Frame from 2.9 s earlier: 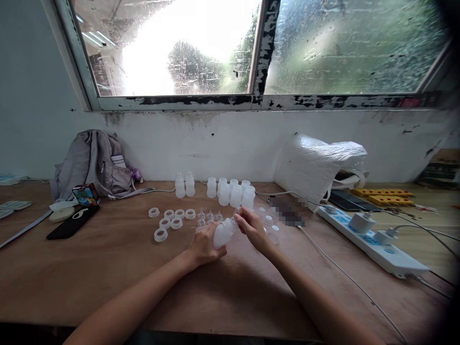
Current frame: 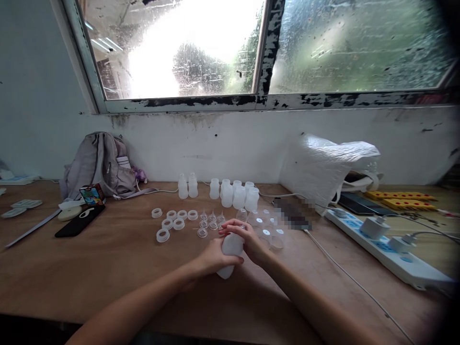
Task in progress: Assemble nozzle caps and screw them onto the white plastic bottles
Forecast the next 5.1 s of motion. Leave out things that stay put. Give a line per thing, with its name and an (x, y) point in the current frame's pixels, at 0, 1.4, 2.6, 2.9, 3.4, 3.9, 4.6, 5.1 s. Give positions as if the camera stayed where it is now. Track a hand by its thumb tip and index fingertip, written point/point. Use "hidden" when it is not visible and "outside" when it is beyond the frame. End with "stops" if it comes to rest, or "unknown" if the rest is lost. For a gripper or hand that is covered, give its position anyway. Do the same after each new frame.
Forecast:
white plastic bottle with nozzle: (230, 254) (221, 232) (225, 235) (226, 236) (223, 237) (214, 237) (178, 188) (183, 191)
clear dome cap: hidden (274, 202) (237, 225) (238, 228) (234, 230) (224, 227) (182, 174) (182, 179)
left hand: (242, 259)/(238, 248) (225, 242)/(218, 224) (229, 249)/(228, 228) (230, 250)/(228, 229) (228, 251)/(229, 236) (227, 248)/(224, 230) (186, 188)/(180, 184) (187, 196)/(180, 189)
right hand: (230, 226)/(226, 226) (278, 199)/(282, 198) (239, 216)/(241, 222) (239, 218)/(238, 224) (237, 224)/(237, 229) (229, 221)/(228, 220) (223, 235)/(221, 231) (223, 240)/(219, 237)

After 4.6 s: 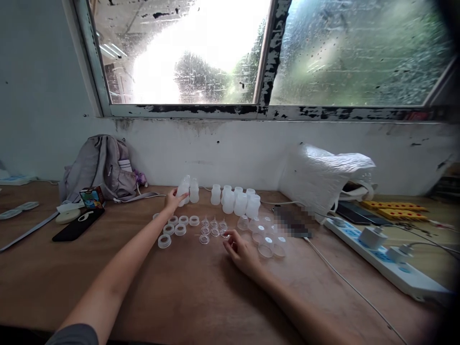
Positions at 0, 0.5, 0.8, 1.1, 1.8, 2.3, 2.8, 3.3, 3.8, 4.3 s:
white screw ring: (180, 230) (180, 230) (180, 230) (181, 230) (204, 232) (209, 235) (211, 234) (211, 232) (209, 232) (212, 239)
left hand: (188, 194)/(182, 189) (189, 202)/(181, 194) (186, 205)/(180, 199) (187, 231)/(183, 226) (206, 234)/(207, 233) (208, 239)/(209, 238) (208, 239)/(210, 235) (207, 232)/(209, 230) (205, 230)/(206, 231) (209, 234)/(209, 236)
right hand: (226, 242)/(223, 238) (226, 248)/(221, 244) (226, 248)/(222, 246) (223, 247)/(219, 245) (208, 240)/(209, 237) (208, 252)/(206, 244) (210, 242)/(213, 244) (215, 234)/(211, 230) (215, 234)/(215, 229) (211, 239)/(210, 236)

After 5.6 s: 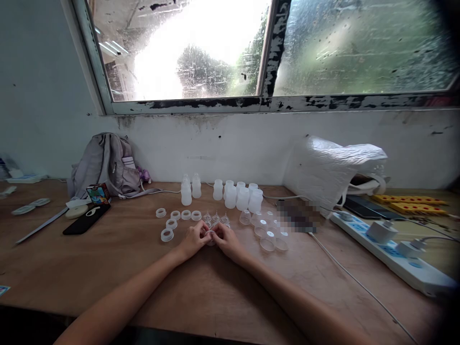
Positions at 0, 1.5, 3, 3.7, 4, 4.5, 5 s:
left hand: (210, 234)/(209, 232) (209, 234)/(213, 227) (202, 222)/(210, 224) (204, 227)/(204, 236) (204, 228)/(202, 237) (203, 225)/(204, 236) (207, 238)/(209, 230)
right hand: (212, 233)/(212, 235) (215, 233)/(214, 230) (212, 229)/(212, 236) (205, 239)/(203, 245) (204, 240)/(202, 246) (205, 240)/(207, 248) (214, 228)/(214, 233)

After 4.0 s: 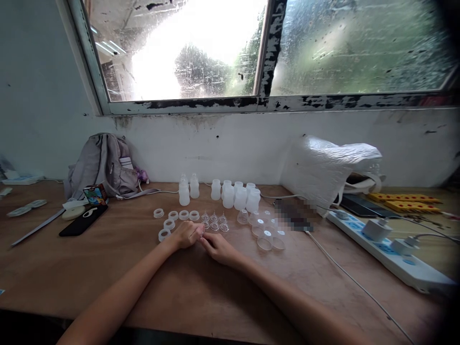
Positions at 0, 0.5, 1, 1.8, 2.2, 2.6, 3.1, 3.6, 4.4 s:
clear silicone nozzle: (202, 234) (201, 236) (204, 234) (202, 234) hidden hidden hidden hidden (200, 225)
white plastic bottle: (216, 190) (216, 190) (216, 190) (216, 190) (216, 190) (216, 190) (213, 191) (213, 191) (199, 247)
left hand: (202, 228)/(200, 237) (200, 225)/(202, 236) (205, 238)/(207, 230) (202, 240)/(204, 234) (202, 238)/(204, 233) (201, 235)/(202, 233) (200, 234)/(202, 232) (200, 233)/(201, 230) (200, 229)/(202, 222)
right hand: (201, 240)/(199, 246) (203, 240)/(205, 248) (212, 228)/(212, 233) (209, 235)/(207, 235) (225, 198)/(223, 190) (219, 188)/(218, 179) (214, 184)/(216, 181) (218, 185)/(216, 186) (201, 238)/(204, 223)

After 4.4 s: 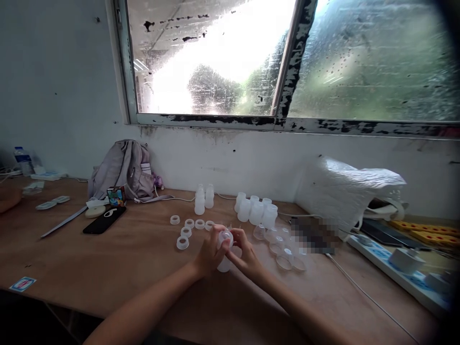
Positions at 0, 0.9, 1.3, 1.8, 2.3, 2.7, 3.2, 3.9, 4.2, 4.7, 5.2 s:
clear silicone nozzle: (226, 235) (228, 232) (215, 233) stops
white plastic bottle: (224, 257) (227, 249) (236, 236) (238, 241) (238, 241) (236, 241) (240, 243) (235, 244) (240, 239) stops
left hand: (226, 239)/(227, 232) (233, 244)/(226, 230) (221, 230)/(220, 228) (224, 237)/(223, 231) (224, 238)/(224, 230) (221, 233)/(222, 232) (226, 240)/(225, 232) (221, 233)/(220, 242) (231, 246)/(228, 233) (228, 242)/(224, 230) (225, 235)/(226, 236)
right hand: (226, 249)/(229, 234) (221, 262)/(221, 240) (236, 237)/(238, 232) (242, 232)/(241, 239) (241, 233)/(240, 237) (240, 234)/(240, 236) (242, 233)/(239, 241) (238, 236)/(237, 240) (245, 227)/(242, 234) (244, 229)/(244, 232) (245, 242)/(243, 230)

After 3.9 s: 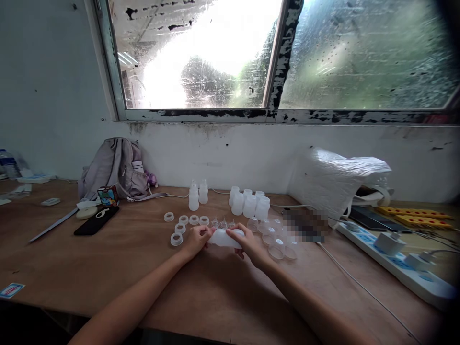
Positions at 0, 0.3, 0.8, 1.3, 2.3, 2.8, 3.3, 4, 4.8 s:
white screw ring: (211, 237) (215, 232) (215, 230) (214, 230) (215, 229) (214, 230) (219, 227) (225, 229) (227, 234)
clear silicone nozzle: (210, 231) (210, 231) (208, 230) (208, 230) (207, 229) (208, 229) (217, 217) (226, 219) (228, 227)
white plastic bottle: (227, 238) (233, 233) (231, 229) (231, 229) (232, 230) (231, 232) (223, 248) (219, 250) (223, 252)
left hand: (214, 228)/(213, 237) (223, 240)/(221, 227) (220, 236)/(217, 224) (218, 229)/(218, 230) (221, 240)/(218, 224) (222, 240)/(221, 225) (220, 231)/(219, 221) (219, 228)/(225, 225) (227, 242)/(228, 226)
right hand: (230, 230)/(230, 234) (237, 220)/(234, 228) (236, 222)/(236, 226) (236, 236)/(235, 224) (238, 226)/(235, 224) (237, 223)/(231, 227) (222, 250)/(217, 237) (221, 255)/(215, 241) (226, 253)/(219, 236)

